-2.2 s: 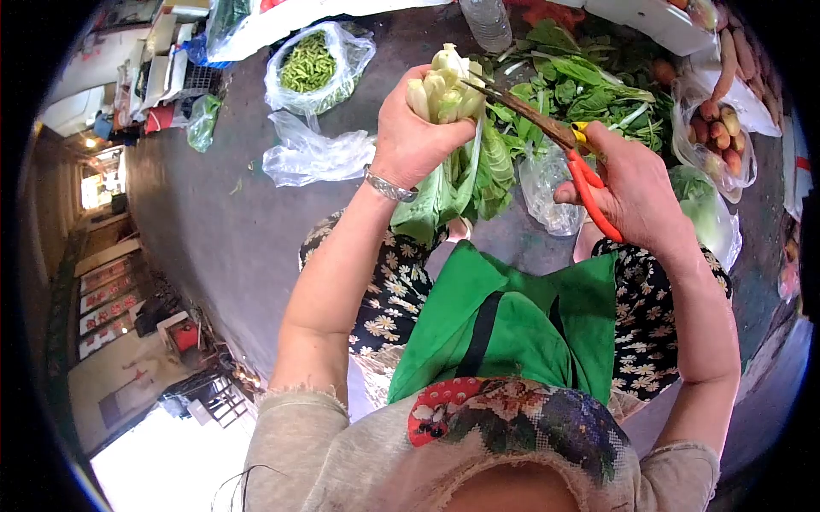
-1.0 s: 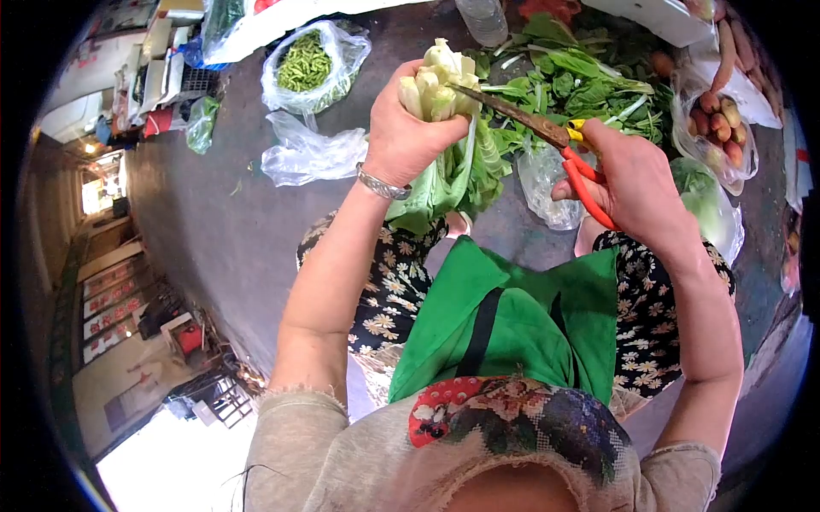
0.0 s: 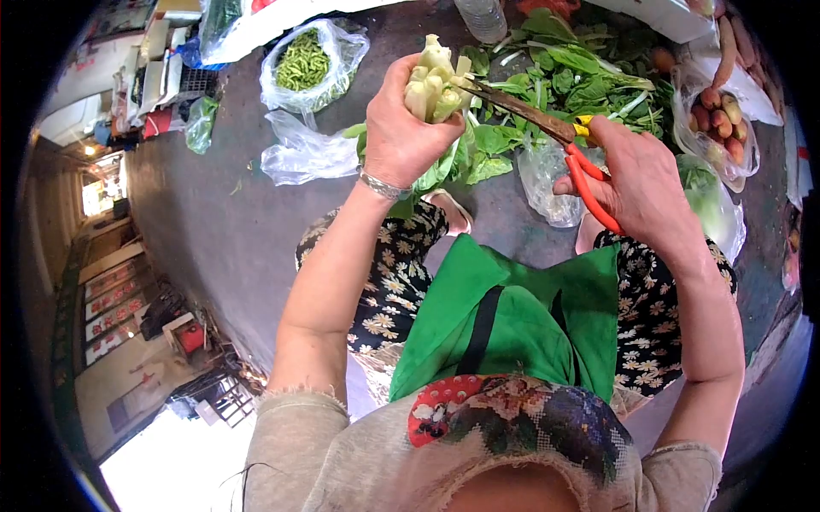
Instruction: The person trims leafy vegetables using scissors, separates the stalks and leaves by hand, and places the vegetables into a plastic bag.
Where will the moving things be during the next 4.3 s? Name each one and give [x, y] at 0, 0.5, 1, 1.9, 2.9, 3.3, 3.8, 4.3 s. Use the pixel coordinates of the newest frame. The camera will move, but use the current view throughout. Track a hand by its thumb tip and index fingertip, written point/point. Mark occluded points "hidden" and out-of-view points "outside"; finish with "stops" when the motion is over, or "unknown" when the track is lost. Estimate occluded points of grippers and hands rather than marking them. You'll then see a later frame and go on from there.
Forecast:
bunch of leafy greens with white stalks: [443, 128] [451, 137] [445, 127] [430, 140] [479, 135] [468, 136] [467, 136] [458, 137]
scissors with red and yellow handles: [564, 133] [563, 135] [589, 106] [535, 121] hidden hidden hidden hidden
left hand: [456, 112]/[428, 64] [468, 121]/[437, 70] [458, 117]/[431, 65] [417, 119]/[407, 49] [397, 56]/[424, 44] [387, 58]/[412, 40] [371, 57]/[414, 22] [406, 57]/[404, 18]
right hand: [559, 183]/[607, 151] [559, 185]/[608, 154] [566, 139]/[591, 133] [532, 111]/[535, 84] [529, 52]/[494, 67] [533, 52]/[499, 63] [534, 72]/[500, 69] [467, 116]/[454, 80]

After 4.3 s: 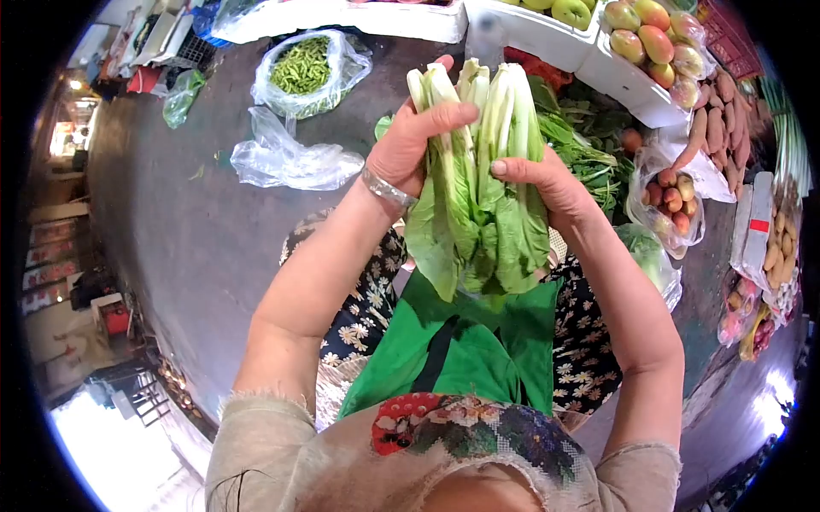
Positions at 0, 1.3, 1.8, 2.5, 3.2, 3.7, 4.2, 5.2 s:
bunch of leafy greens with white stalks: [477, 179] [496, 196] [494, 213] [489, 217] [489, 224] [494, 232] [488, 241] [488, 243]
left hand: [467, 107]/[458, 68] [485, 165]/[515, 141] [472, 155]/[513, 139] [460, 141]/[503, 134] [501, 156]/[530, 157] [514, 174]/[534, 168] [530, 201]/[539, 172] [533, 238]/[546, 192]
right hand: [497, 166]/[477, 132] [545, 142]/[519, 114] [543, 140]/[546, 90] [541, 168]/[526, 137] [562, 146]/[561, 106] [546, 148]/[546, 142] [528, 164]/[526, 155] [544, 170]/[544, 165]

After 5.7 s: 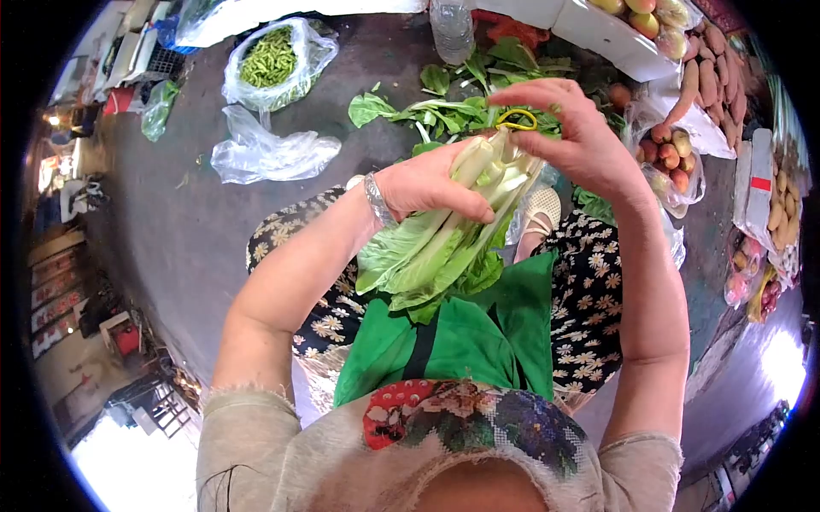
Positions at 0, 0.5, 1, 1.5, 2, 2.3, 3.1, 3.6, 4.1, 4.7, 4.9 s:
left hand: [494, 219]/[521, 159] [493, 219]/[520, 161] [487, 210]/[514, 156] [483, 209]/[504, 162] [480, 216]/[505, 175] [473, 224]/[494, 183] [474, 213]/[490, 179] [466, 203]/[489, 159] [473, 211]/[492, 174] stops
right hand: [524, 123]/[507, 91] [515, 157]/[517, 141] [517, 143]/[515, 132] [515, 135]/[516, 141] [523, 132]/[523, 147] [593, 70]/[571, 65] [500, 165]/[506, 153] [560, 84]/[558, 62] [507, 153]/[499, 140] [495, 147]/[495, 138] [499, 146]/[502, 141]

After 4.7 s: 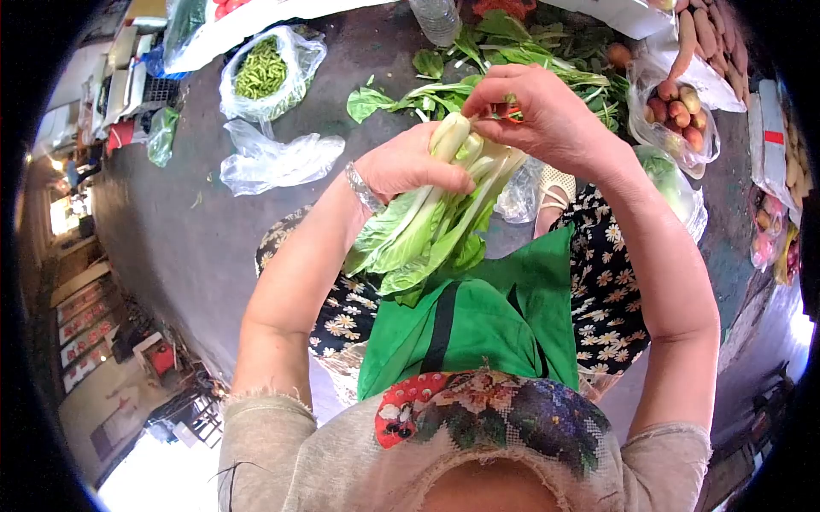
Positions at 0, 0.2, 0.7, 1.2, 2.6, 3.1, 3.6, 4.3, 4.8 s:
bunch of leafy greens with white stalks: [436, 207] [436, 207] [437, 201] [426, 141] [676, 328] [635, 255] [641, 262] [646, 238] hidden
clear plastic bag of leafy greens: [674, 188] [674, 188] [674, 188] [674, 188] [666, 231] [670, 245] [662, 235] [656, 231] [633, 108]
left hand: [470, 191]/[491, 147] [474, 192]/[490, 151] [464, 182]/[483, 140] [403, 89]/[430, 71] [639, 301]/[659, 293] [632, 358]/[635, 356] [619, 371]/[624, 367] [634, 354]/[636, 351] [650, 187]/[697, 170]
right hand: [481, 122]/[480, 112] [484, 120]/[489, 115] [535, 49]/[542, 43] [490, 57]/[502, 16] [707, 327]/[696, 307] [648, 247]/[637, 244] [646, 264]/[637, 270] [629, 264]/[645, 248] [704, 239]/[710, 224]

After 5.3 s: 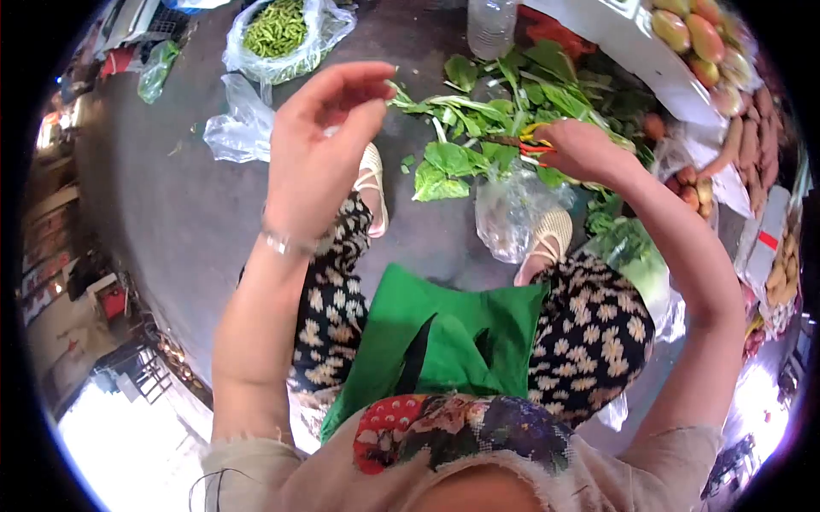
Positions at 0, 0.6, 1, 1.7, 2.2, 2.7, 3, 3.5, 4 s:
scissors with red and yellow handles: [523, 143] [523, 143] [523, 143] [525, 143] [518, 141] [516, 136] [515, 139] [516, 132] [522, 166]
single small leafy green stalk: [468, 111] [465, 120] [455, 128] [447, 165] [430, 178] [422, 163] [427, 165] [432, 171] [470, 161]
left hand: [379, 106]/[388, 73] [409, 126]/[416, 104] [418, 123]/[405, 88] [470, 106]/[476, 98] [472, 125]/[469, 117] [455, 102]/[460, 106] [466, 113]/[468, 115] [467, 104]/[470, 109] [460, 108]/[460, 104]
right hand: [549, 162]/[546, 143] [468, 114]/[463, 114] [474, 122]/[463, 120] [545, 155]/[543, 142] [529, 155]/[537, 139] [518, 169]/[517, 145] [518, 179]/[522, 146] [513, 153]/[530, 149] [526, 181]/[532, 172]

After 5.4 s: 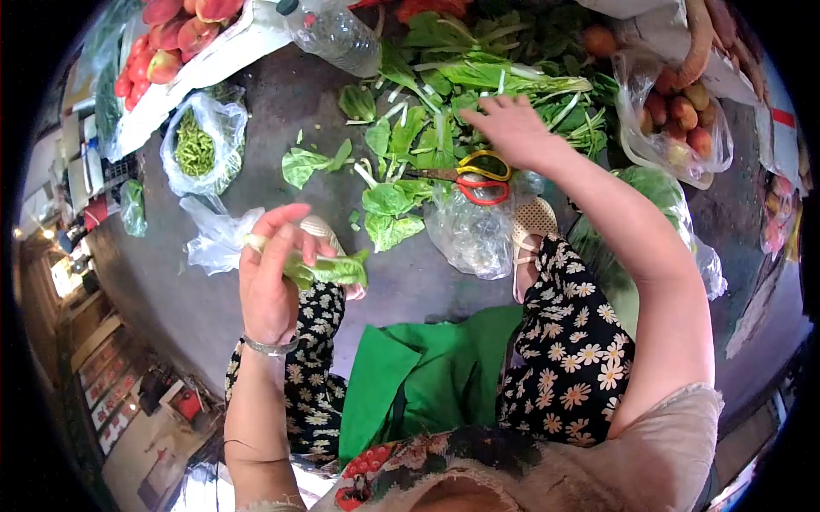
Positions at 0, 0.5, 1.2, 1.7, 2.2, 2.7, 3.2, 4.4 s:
scissors with red and yellow handles: [465, 177] [465, 177] [465, 177] [465, 177] [465, 177] [465, 177] [465, 177] [422, 127]
crumpled empty clear plastic bag: [474, 230] [474, 230] [491, 160] [487, 155] [371, 245] [315, 201] [376, 230] hidden
single small leafy green stalk: [311, 262] [321, 272] [323, 278] [331, 291] [329, 299] [278, 272] [268, 299] [297, 310]
left hand: [282, 223]/[306, 208] [305, 231]/[325, 217] [313, 233]/[332, 219] [329, 247]/[345, 234] [357, 285]/[334, 221] [259, 237]/[245, 218] [309, 280]/[302, 230] [347, 306]/[346, 269]
right hand: [501, 133]/[465, 108] [536, 126]/[525, 105] [538, 63]/[536, 43] [479, 80]/[479, 92] [351, 237]/[329, 238] [381, 224]/[377, 173] [353, 224]/[346, 221] [433, 145]/[429, 118]

